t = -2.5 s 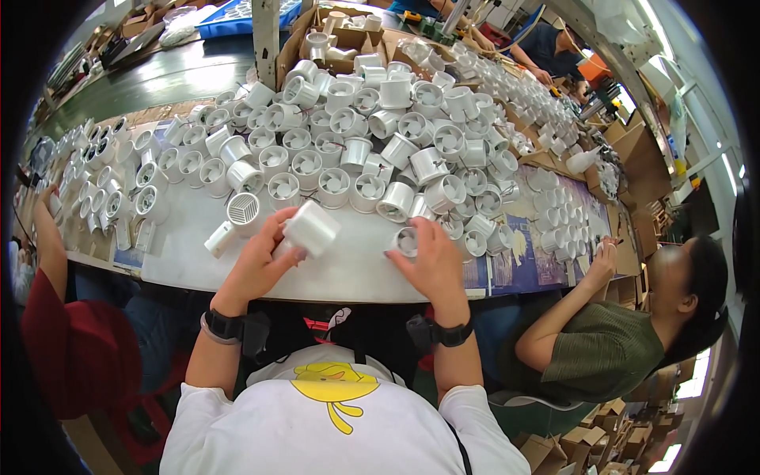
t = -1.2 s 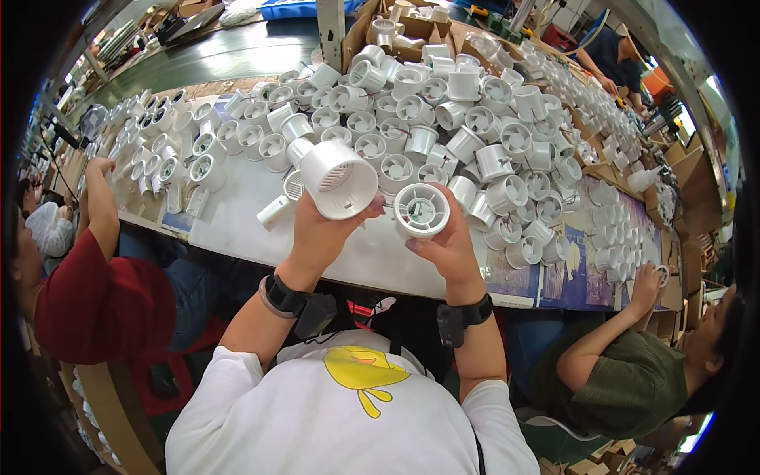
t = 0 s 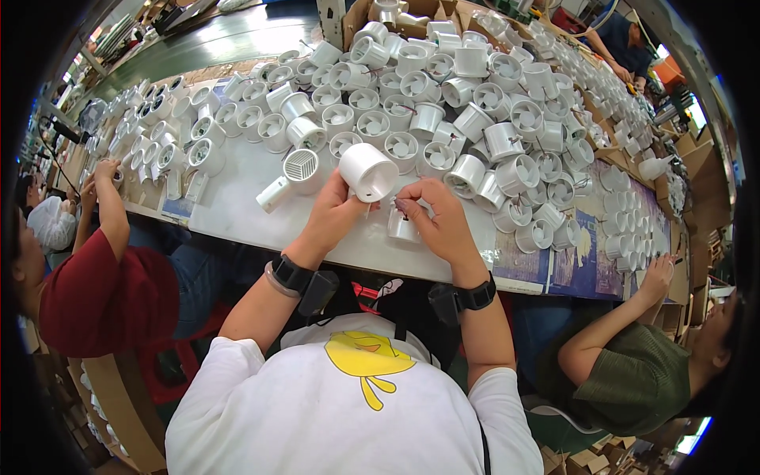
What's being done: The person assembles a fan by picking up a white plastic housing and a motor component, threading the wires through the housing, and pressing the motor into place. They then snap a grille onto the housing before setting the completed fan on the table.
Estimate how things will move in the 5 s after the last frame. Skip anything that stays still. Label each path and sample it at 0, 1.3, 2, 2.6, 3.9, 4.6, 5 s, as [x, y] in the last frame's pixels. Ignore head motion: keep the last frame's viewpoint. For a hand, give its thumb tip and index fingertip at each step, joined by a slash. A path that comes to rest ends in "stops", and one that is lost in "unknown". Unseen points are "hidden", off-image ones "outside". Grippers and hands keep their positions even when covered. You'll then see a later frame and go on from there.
round white fan motor with wires: [405, 226] hidden [386, 223] [384, 225] [384, 228] [388, 229] [381, 230]
left hand: [369, 195]/[365, 163] [368, 196]/[373, 172] [366, 202]/[370, 161] [361, 203]/[365, 158] stops
right hand: [402, 210]/[402, 203] [384, 212]/[377, 204] [385, 211]/[382, 198] [381, 213]/[377, 200] [381, 205]/[375, 197] [385, 218]/[386, 207] [389, 215]/[392, 207]

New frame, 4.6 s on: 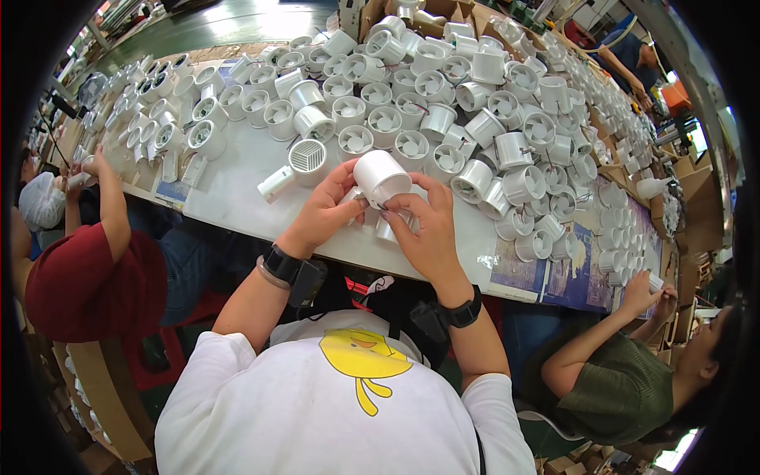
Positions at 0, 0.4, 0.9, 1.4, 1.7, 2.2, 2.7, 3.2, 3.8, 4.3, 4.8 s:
white fan housing with handle: [380, 178] [379, 177] [383, 180] [384, 184] [385, 182] [388, 176] [399, 163] [398, 196] [391, 197] [389, 199] [385, 209]
round white fan motor with wires: [392, 228] [385, 229] [392, 224] [388, 229] [386, 231] [393, 218] [438, 204] [415, 190] [399, 190] [396, 193] [397, 198]
left hand: [364, 201]/[368, 160] [364, 202]/[368, 160] [368, 207]/[372, 162] [364, 209]/[371, 164] [367, 204]/[376, 165] [377, 197]/[380, 164] [388, 184]/[389, 149] [392, 209]/[396, 188] [384, 217]/[374, 205] [378, 214]/[378, 208] [366, 234]/[365, 228]
right hand: [389, 217]/[391, 206] [394, 214]/[399, 207] [402, 215]/[394, 207] [391, 207]/[385, 201] [386, 206]/[382, 203] [392, 216]/[388, 188] [421, 217]/[437, 167] [412, 212]/[392, 169] [399, 206]/[382, 164] [404, 209]/[376, 174] [400, 220]/[375, 185]

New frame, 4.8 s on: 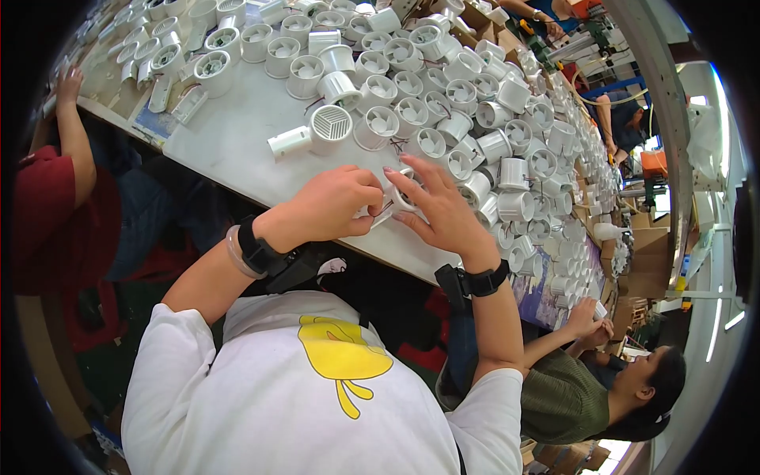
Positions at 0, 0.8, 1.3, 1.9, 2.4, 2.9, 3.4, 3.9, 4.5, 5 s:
white fan housing with handle: [392, 197] [429, 210] [425, 200] [412, 162] [410, 160] [408, 158] [402, 163] [417, 192] [416, 194] [413, 207]
round white fan motor with wires: [407, 190] [448, 183] [440, 170] [423, 146] [419, 144] [421, 143] [415, 147] [428, 167] [426, 167] [426, 181]
left hand: [365, 217]/[367, 212] [443, 164]/[446, 165] [434, 158]/[442, 149] [437, 162]/[424, 121] [429, 152]/[419, 120] [424, 141]/[421, 125] [416, 141]/[415, 131] [424, 218]/[434, 146] [412, 209]/[438, 160] [413, 221]/[439, 175]
right hand: [402, 212]/[391, 172] [458, 198]/[444, 158] [461, 184]/[456, 153] [435, 199]/[450, 175] [443, 193]/[449, 177] [440, 197]/[443, 191] [440, 187]/[442, 182] [450, 193]/[451, 185] [459, 199]/[453, 189] [450, 202]/[459, 196]

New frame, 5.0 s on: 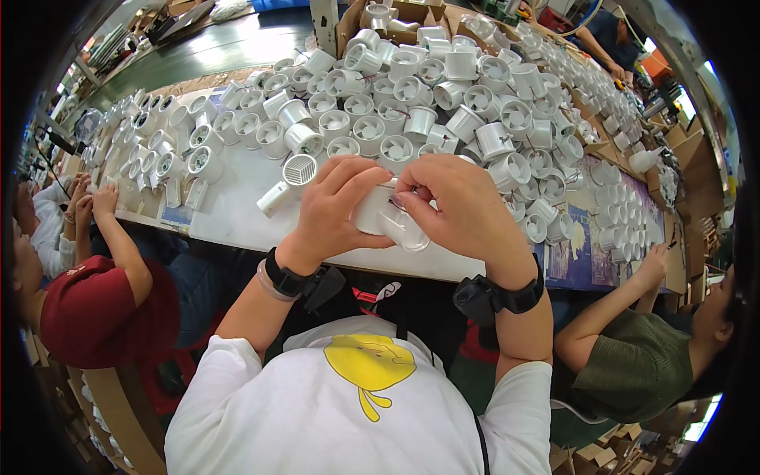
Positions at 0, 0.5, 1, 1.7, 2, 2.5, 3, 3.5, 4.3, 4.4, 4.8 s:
white fan housing with handle: [382, 214] [382, 218] [382, 222] [380, 227] [368, 223] [367, 218] [385, 210] [391, 211] [396, 218] stops
left hand: [393, 227]/[389, 177] [392, 232]/[387, 181] [398, 240]/[387, 201] [388, 242]/[386, 194] [394, 249]/[361, 170] [403, 243]/[376, 158] [414, 224]/[386, 167] [417, 228]/[373, 153] [422, 238]/[386, 147] stops
right hand: [406, 197]/[413, 188] [401, 196]/[409, 188] [405, 196]/[405, 181] [394, 205]/[405, 210] [401, 198]/[398, 199] [381, 197]/[373, 188] [403, 175]/[394, 174] [419, 161]/[396, 158] [398, 182]/[384, 180] [398, 181]/[385, 181] [393, 180]/[385, 186]

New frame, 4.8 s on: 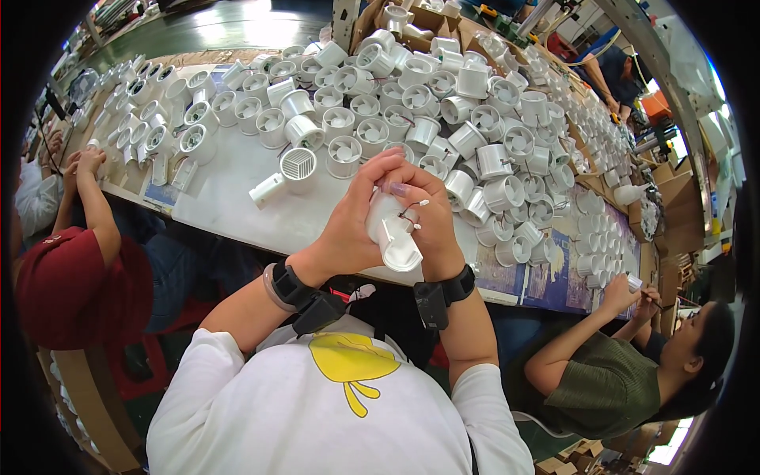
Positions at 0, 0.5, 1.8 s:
right hand: [396, 189]/[387, 193] [393, 190]/[386, 193] [403, 183]/[402, 181]

